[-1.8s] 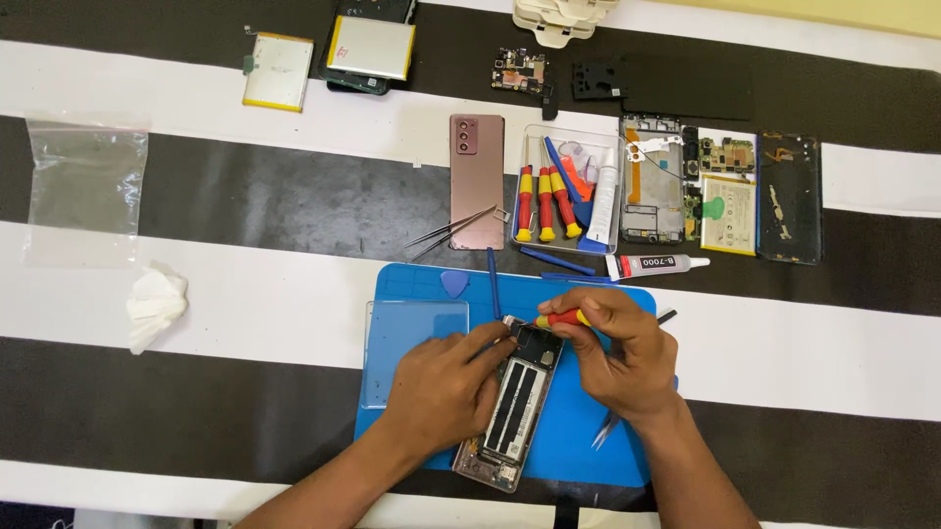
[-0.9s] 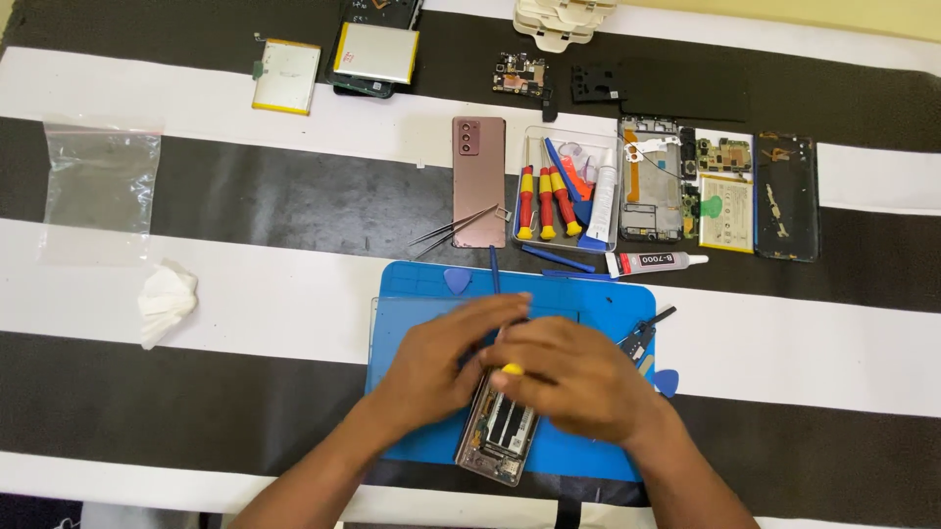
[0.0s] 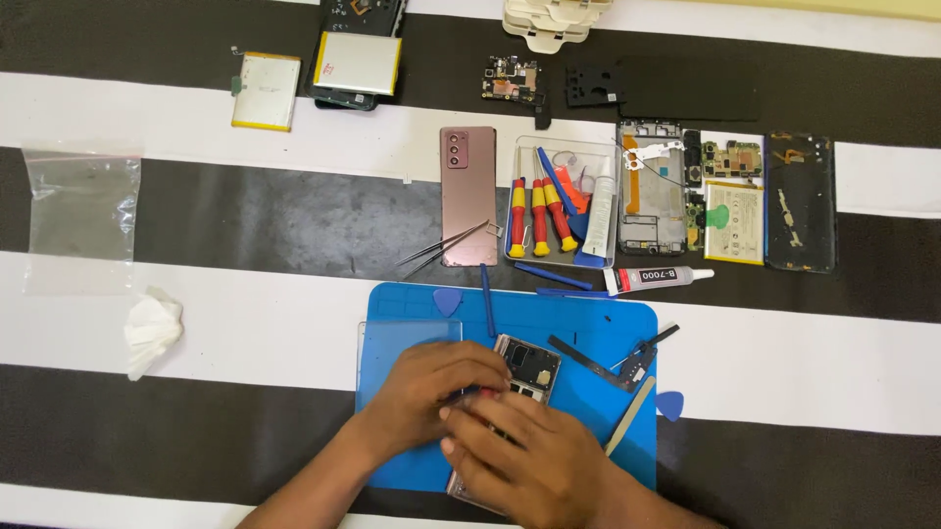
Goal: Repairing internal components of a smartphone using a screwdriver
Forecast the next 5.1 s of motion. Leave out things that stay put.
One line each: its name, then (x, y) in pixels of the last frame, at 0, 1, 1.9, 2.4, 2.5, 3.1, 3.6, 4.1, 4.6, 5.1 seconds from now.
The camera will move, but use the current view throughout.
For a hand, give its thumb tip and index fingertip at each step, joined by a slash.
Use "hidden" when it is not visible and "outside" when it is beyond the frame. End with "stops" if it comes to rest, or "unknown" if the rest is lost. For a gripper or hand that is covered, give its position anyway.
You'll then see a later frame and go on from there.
red and yellow screwdriver: (482, 394) (455, 318) (478, 352) (479, 340) (479, 341) (430, 323) (450, 334) (492, 368) stops
opened smartphone body: (506, 411) (499, 431) stops
left hand: (500, 397)/(501, 389) (472, 344)/(479, 330) (479, 375)/(496, 353) (487, 356)/(484, 356) (487, 357)/(484, 357) (444, 343)/(454, 338) (456, 352)/(465, 345) (487, 387)/(501, 353) (480, 380)/(498, 342) (479, 382)/(499, 345)
right hand: (459, 466)/(447, 451) (543, 373)/(539, 329) (521, 378)/(512, 319) (519, 351)/(513, 342) (514, 351)/(515, 349) (492, 365)/(497, 360) (526, 377)/(519, 350) (535, 390)/(536, 347) (525, 379)/(525, 346) (526, 378)/(525, 342)

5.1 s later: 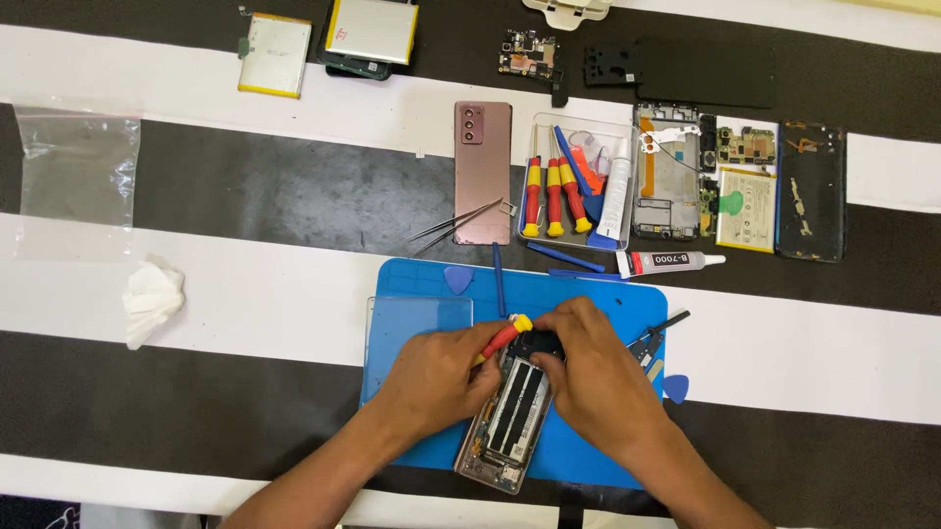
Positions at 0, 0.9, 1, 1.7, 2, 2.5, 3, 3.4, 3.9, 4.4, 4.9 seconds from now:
red and yellow screwdriver: (500, 339) (486, 330) (487, 332) (488, 355) (487, 337) (499, 345) (501, 348) (508, 354) (511, 354) (519, 351) (520, 351)
black plastic phone component cover: (540, 344) (578, 327) (572, 329) (540, 357) (535, 343) (539, 349) (541, 350) (542, 338) (541, 340) (546, 345) (547, 345)
left hand: (489, 360)/(510, 324) (489, 347)/(499, 330) (494, 348)/(502, 331) (514, 370)/(516, 344) (500, 346)/(504, 322) (499, 351)/(515, 327) (500, 353)/(517, 328) (503, 360)/(513, 346) (508, 362)/(510, 352) (518, 358)/(526, 336) (517, 358)/(527, 335)
right hand: (535, 357)/(536, 321) (584, 325)/(578, 306) (581, 329)/(571, 310) (572, 348)/(560, 354) (556, 344)/(546, 333) (550, 342)/(536, 328) (549, 337)/(532, 327) (543, 342)/(535, 326) (552, 345)/(553, 331) (555, 331)/(554, 331) (563, 332)/(559, 331)

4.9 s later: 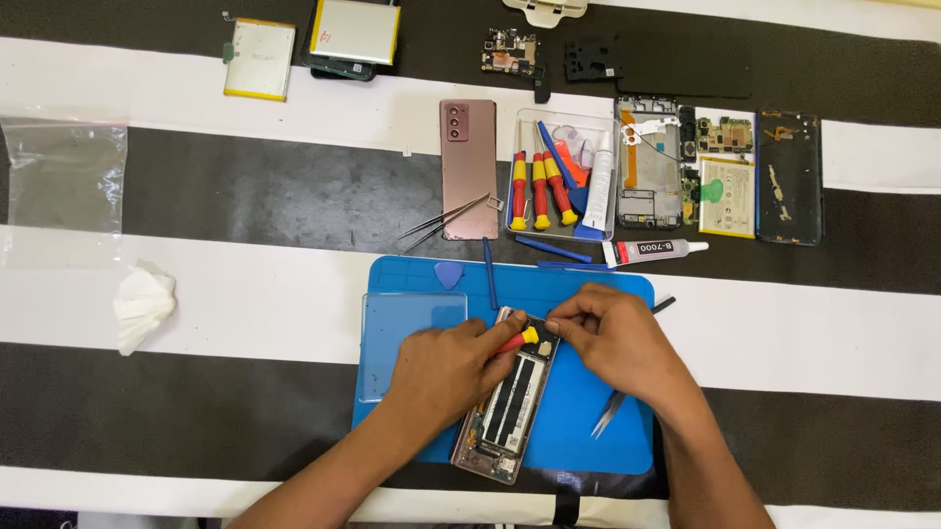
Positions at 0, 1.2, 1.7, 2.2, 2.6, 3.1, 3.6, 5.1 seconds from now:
red and yellow screwdriver: (512, 342) (504, 354) (501, 344) (493, 342) (496, 342) (492, 339) (499, 337) (551, 310)
left hand: (509, 349)/(518, 326) (501, 364)/(505, 329) (500, 358)/(505, 324) (493, 353)/(506, 329) (499, 350)/(496, 342) (495, 345)/(494, 336) (499, 349)/(494, 335) (533, 306)/(571, 325)
right hand: (553, 321)/(549, 321) (534, 319)/(539, 331) (514, 311)/(517, 324) (522, 318)/(523, 320) (551, 352)/(560, 347) (537, 351)/(554, 346) (548, 340)/(563, 344) (540, 328)/(541, 291)

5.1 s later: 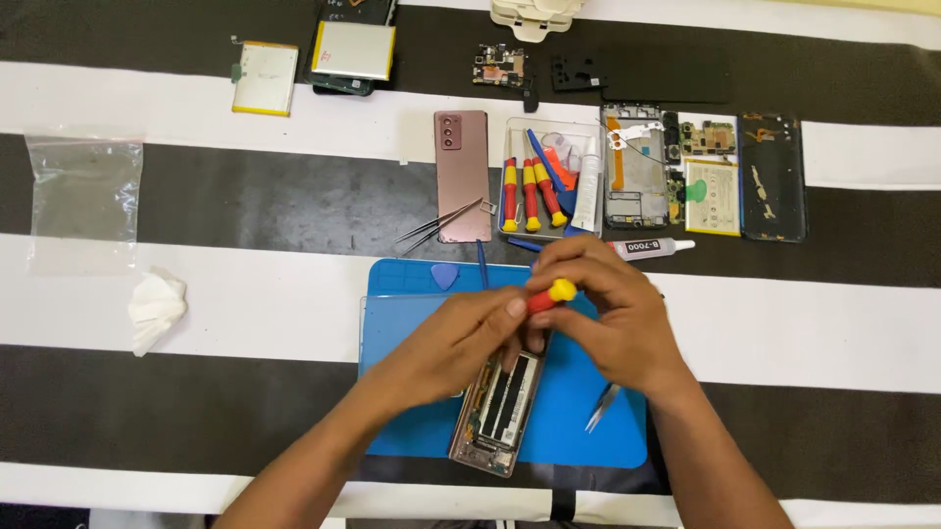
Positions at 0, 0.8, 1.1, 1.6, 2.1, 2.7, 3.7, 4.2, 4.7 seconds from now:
red and yellow screwdriver: (538, 303) (467, 304) (473, 301) (560, 266) (561, 264) (558, 264) (581, 253) stops
left hand: (520, 298)/(558, 317) (409, 289)/(424, 272) (415, 291)/(430, 277) (449, 314)/(460, 300) (471, 340)/(490, 323) (480, 342)/(502, 319) (494, 360)/(527, 333) (511, 373)/(532, 334) (521, 368)/(538, 321)
right hand: (528, 320)/(528, 285) (475, 310)/(474, 265) (477, 308)/(477, 263) (578, 259)/(595, 209) (579, 254)/(590, 207) (574, 256)/(586, 208) (606, 242)/(622, 197) stops

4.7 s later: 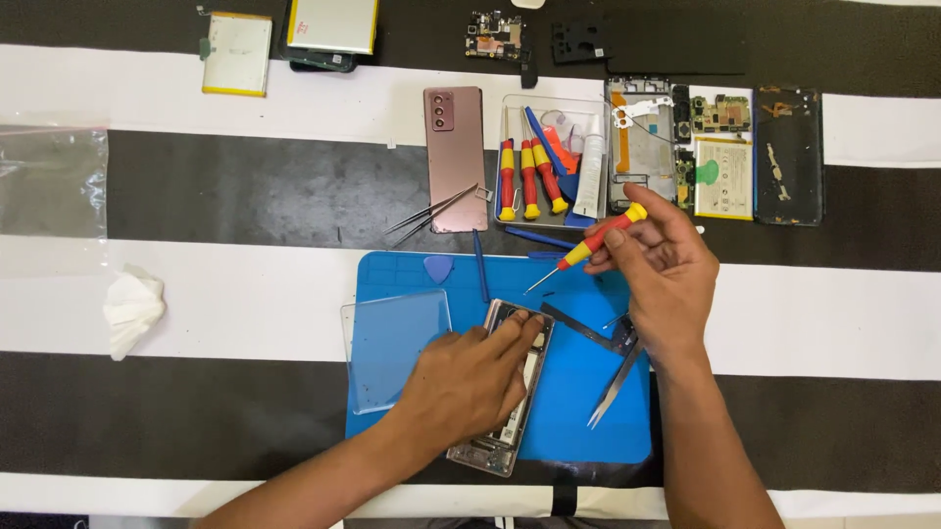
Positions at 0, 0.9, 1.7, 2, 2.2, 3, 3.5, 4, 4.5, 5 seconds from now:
red and yellow screwdriver: (588, 245) (589, 247) (581, 254) (561, 261) (561, 261) (561, 263) (558, 268) (559, 268) (557, 274) (557, 281)
left hand: (521, 367)/(539, 318) (530, 372)/(535, 325) (516, 390)/(515, 337) (518, 392)/(514, 337) (518, 392)/(516, 339) (517, 389)/(516, 337) (522, 390)/(521, 333) (534, 388)/(536, 331) stops
right hand: (610, 237)/(626, 187) (611, 238)/(625, 187) (600, 245)/(615, 192) (576, 254)/(588, 202) (575, 254)/(588, 202) (574, 258)/(587, 205) (569, 266)/(581, 214) (569, 266)/(581, 214) (567, 273)/(578, 222) (564, 283)/(577, 238)

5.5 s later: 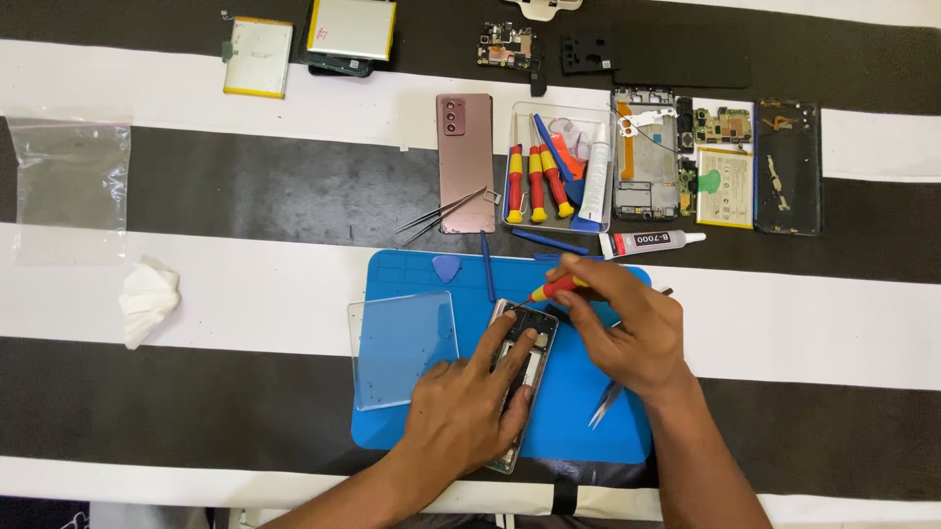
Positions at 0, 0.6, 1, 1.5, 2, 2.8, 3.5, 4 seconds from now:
red and yellow screwdriver: (556, 288) (541, 292) (534, 292) (542, 290) (543, 279) (526, 304) (530, 301) (538, 293)
right hand: (562, 295)/(569, 259) (553, 293)/(547, 261) (543, 300)/(539, 279) (527, 308)/(554, 276) (538, 292)/(546, 249) (535, 307)/(522, 291) (539, 304)/(530, 293) (528, 311)/(548, 275)

